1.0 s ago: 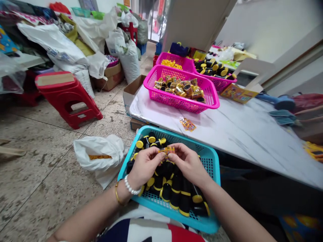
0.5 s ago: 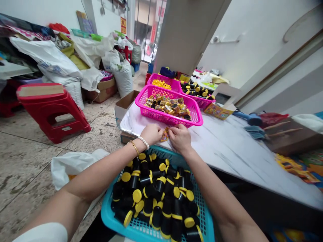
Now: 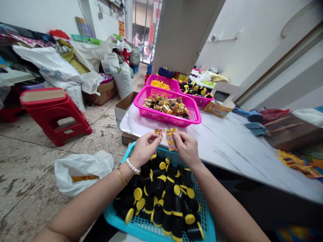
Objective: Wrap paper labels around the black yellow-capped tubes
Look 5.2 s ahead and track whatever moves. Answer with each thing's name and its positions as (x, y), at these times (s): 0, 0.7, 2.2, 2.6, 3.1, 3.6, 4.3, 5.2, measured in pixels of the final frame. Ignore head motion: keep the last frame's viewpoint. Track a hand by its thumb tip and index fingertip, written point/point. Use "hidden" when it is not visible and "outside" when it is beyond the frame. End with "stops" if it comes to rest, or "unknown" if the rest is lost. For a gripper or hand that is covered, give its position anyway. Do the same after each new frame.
orange printed label sleeve: hidden (157, 152) (143, 182) (137, 186) (146, 176) (150, 173) (152, 172) (155, 177)
black yellow-capped tube: hidden hidden hidden hidden (166, 185) (161, 178) (162, 174) (158, 178)
left hand: (162, 137)/(161, 138) (155, 147)/(151, 153) (140, 180)/(138, 185) (137, 181)/(138, 184) (146, 174)/(146, 175) (150, 171)/(149, 173) (150, 166)/(151, 170) (163, 180)/(165, 172)
right hand: (174, 133)/(173, 141) (170, 136)/(169, 134) (149, 186)/(149, 189) (151, 195)/(147, 191) (166, 187)/(164, 174) (161, 180)/(165, 173) (161, 173)/(167, 170) (164, 187)/(162, 174)

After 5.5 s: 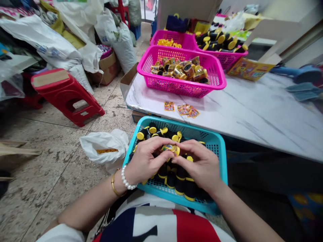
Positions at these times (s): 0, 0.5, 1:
orange printed label sleeve: (170, 149) (173, 155) (201, 50)
black yellow-capped tube: (171, 149) (173, 155) (201, 50)
left hand: (173, 154)/(176, 145) (173, 146)/(170, 154) (164, 150)/(165, 150)
right hand: (173, 159)/(174, 149) (175, 157)/(172, 148) (202, 56)/(208, 41)

